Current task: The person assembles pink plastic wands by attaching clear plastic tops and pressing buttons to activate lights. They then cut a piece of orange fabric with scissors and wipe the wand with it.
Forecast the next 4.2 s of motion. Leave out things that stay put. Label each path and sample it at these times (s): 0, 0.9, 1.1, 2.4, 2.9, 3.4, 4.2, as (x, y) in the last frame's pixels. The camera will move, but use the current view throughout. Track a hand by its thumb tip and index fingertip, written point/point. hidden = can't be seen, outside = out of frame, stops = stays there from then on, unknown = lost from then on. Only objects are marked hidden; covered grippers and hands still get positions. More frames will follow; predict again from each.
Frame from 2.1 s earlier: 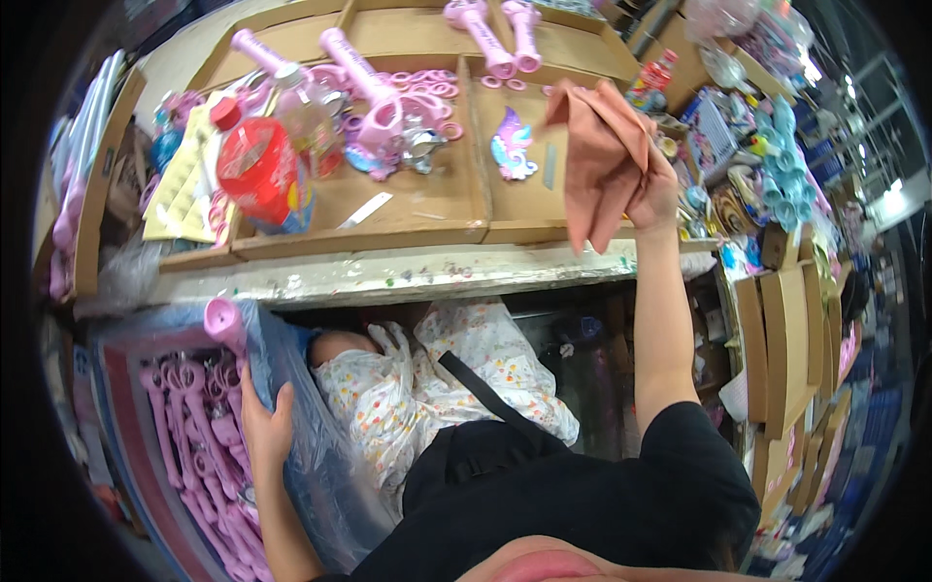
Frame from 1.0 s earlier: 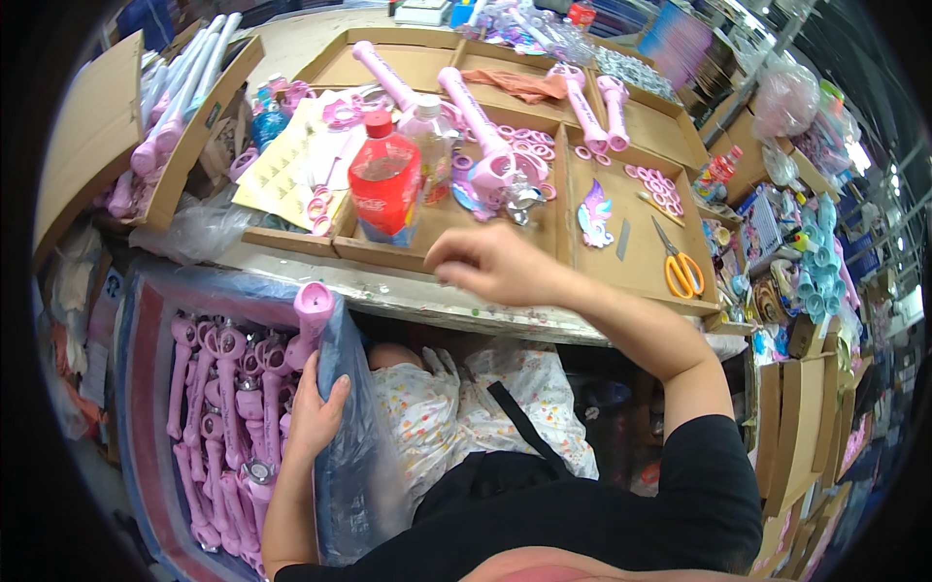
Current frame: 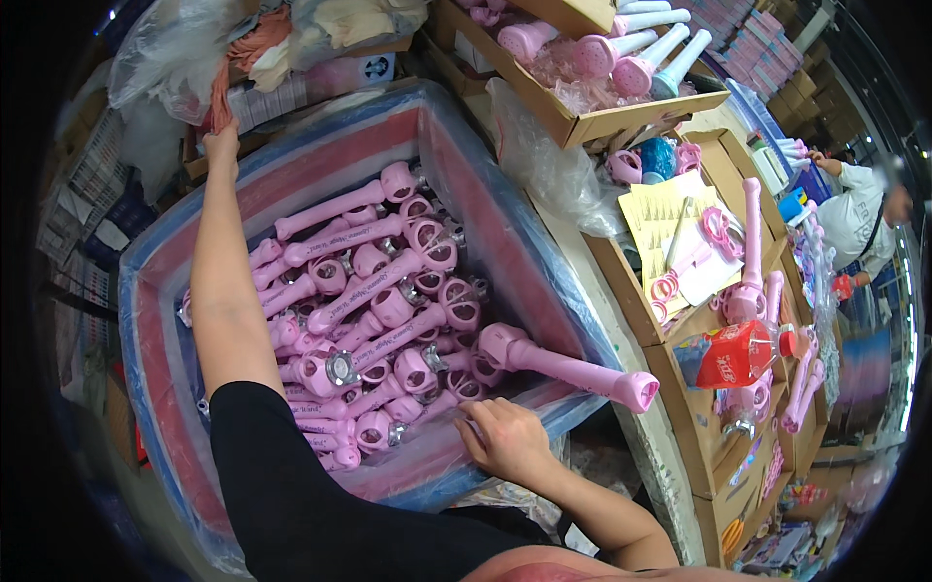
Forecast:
large orange cloth: (220, 99) (181, 89) (163, 110) (302, 213) (312, 283) (312, 283) (328, 303)
left hand: (235, 116)/(226, 126) (144, 80)/(158, 70) (126, 106)/(126, 103) (319, 205)/(281, 198) (264, 48)/(262, 50) (291, 50)/(277, 41) (280, 239)/(275, 249)

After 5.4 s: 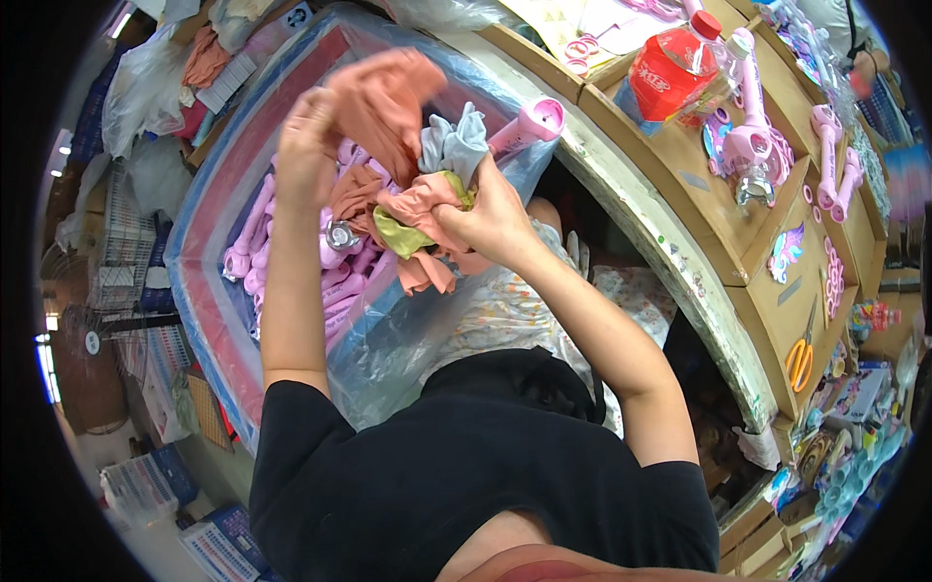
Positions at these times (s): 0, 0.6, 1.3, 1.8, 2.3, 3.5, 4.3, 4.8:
large orange cloth: (386, 102) (220, 139) (423, 191) (291, 144) (379, 126) (819, 297) (819, 323) (816, 305)
bunch of yellow, grey and peach cloth scraps: (430, 211) (425, 213) (419, 196) stops
left hand: (326, 97)/(333, 95) (118, 118)/(111, 109) (423, 197)/(418, 168) (225, 96)/(242, 75) (339, 171)/(362, 69) (860, 280)/(905, 239) unknown
right hand: (444, 203)/(463, 146) (449, 228)/(460, 205) (474, 209)/(477, 199) (463, 197)/(463, 185) (514, 65)/(493, 61) unknown

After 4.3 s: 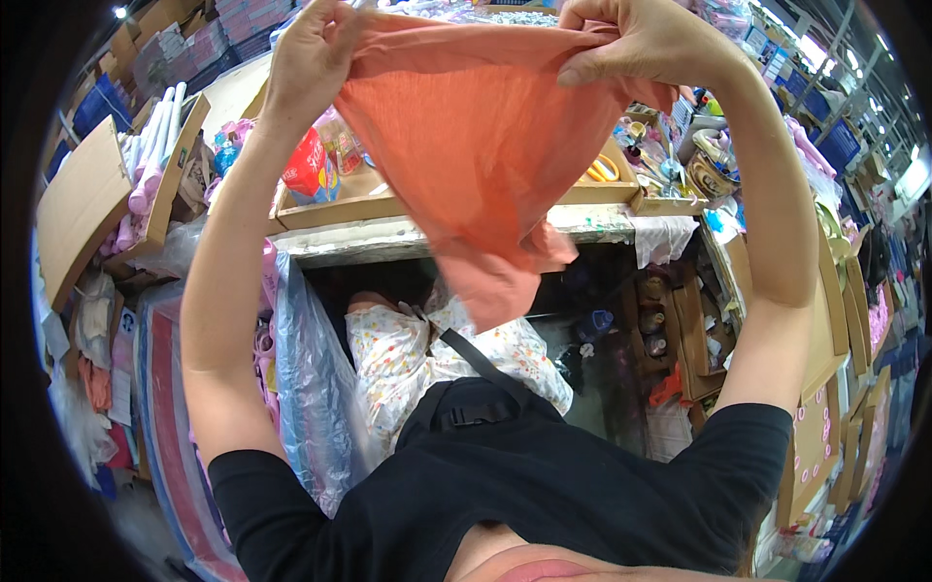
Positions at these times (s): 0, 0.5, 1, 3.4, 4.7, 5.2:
large orange cloth: (473, 138) (468, 136) (434, 116) (465, 158) (502, 165) (411, 187)
left hand: (370, 21)/outside (324, 18)/(337, 17) (284, 6)/(303, 7) (325, 251)/(338, 246) (537, 205)/(536, 175) (390, 241)/(417, 252)
right hand: (560, 63)/(562, 55) (529, 4)/(520, 5) outside/(520, 2) unknown

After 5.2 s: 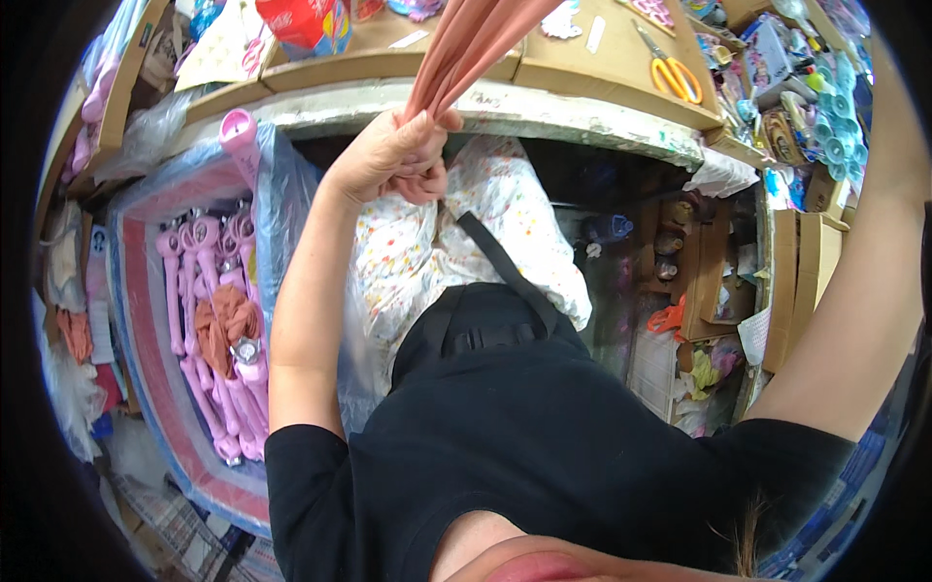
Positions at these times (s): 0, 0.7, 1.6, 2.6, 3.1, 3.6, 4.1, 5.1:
large orange cloth: (473, 44) (461, 98) (532, 83) (505, 84) (531, 57) stops
dark orange cloth scrap: (226, 323) (226, 323) (229, 289) (254, 294) (196, 323) (127, 339) hidden hidden
bunch of yellow, grey and peach cloth scraps: (251, 264) (251, 264) (251, 264) (227, 276) (125, 302) (82, 318) hidden hidden
left hand: (424, 116)/(455, 132) (399, 173)/(415, 178) (223, 286)/(218, 281) (245, 283)/(234, 278) (135, 317)/(140, 281) (113, 356)/(111, 342) (83, 256)/(88, 256) (126, 223)/(128, 227)

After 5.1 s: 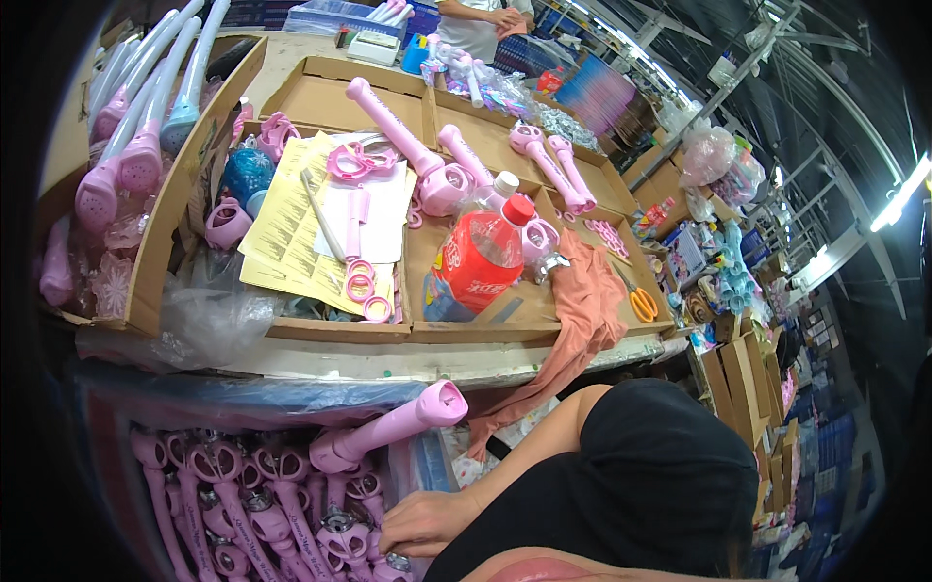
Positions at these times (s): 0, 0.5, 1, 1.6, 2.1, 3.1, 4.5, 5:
large orange cloth: (582, 306) (582, 306) (582, 306) (566, 328) (568, 349) (562, 293) (574, 204) (536, 310)
right hand: (401, 551)/(390, 549) (383, 549)/(368, 541) (510, 480)/(500, 467) (584, 391)/(569, 399) (586, 387)/(555, 390) (675, 280)/(665, 278) (699, 210)/(695, 194) (692, 207)/(689, 183)

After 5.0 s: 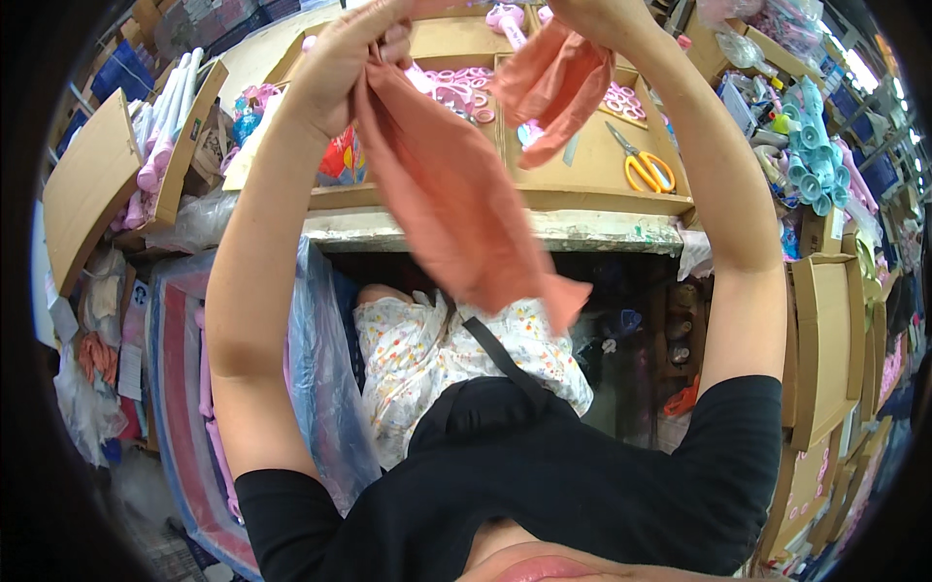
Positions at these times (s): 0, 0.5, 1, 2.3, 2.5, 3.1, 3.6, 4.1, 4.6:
large orange cloth: (451, 175) (417, 155) (401, 135) (372, 177) (371, 162) (396, 188) (405, 211) (389, 219) (391, 230)
orange-handled scissors: (642, 164) (642, 164) (643, 161) (407, 213) (410, 215) (411, 201) (417, 219) (416, 225) (423, 236)
left hand: outside/(413, 11) outside outside/(376, 3) (321, 116)/(350, 103) (307, 122)/(336, 108) (346, 156)/(363, 154) (380, 156)/(401, 137) (387, 198)/(391, 167) (389, 208)/(397, 205)
right hand: outside (597, 85)/(591, 68) (645, 169)/(657, 150) (428, 256)/(381, 187) (433, 265)/(388, 195) (437, 257)/(383, 178) (417, 235)/(394, 180) (446, 247)/(398, 209) (433, 258)/(403, 242)

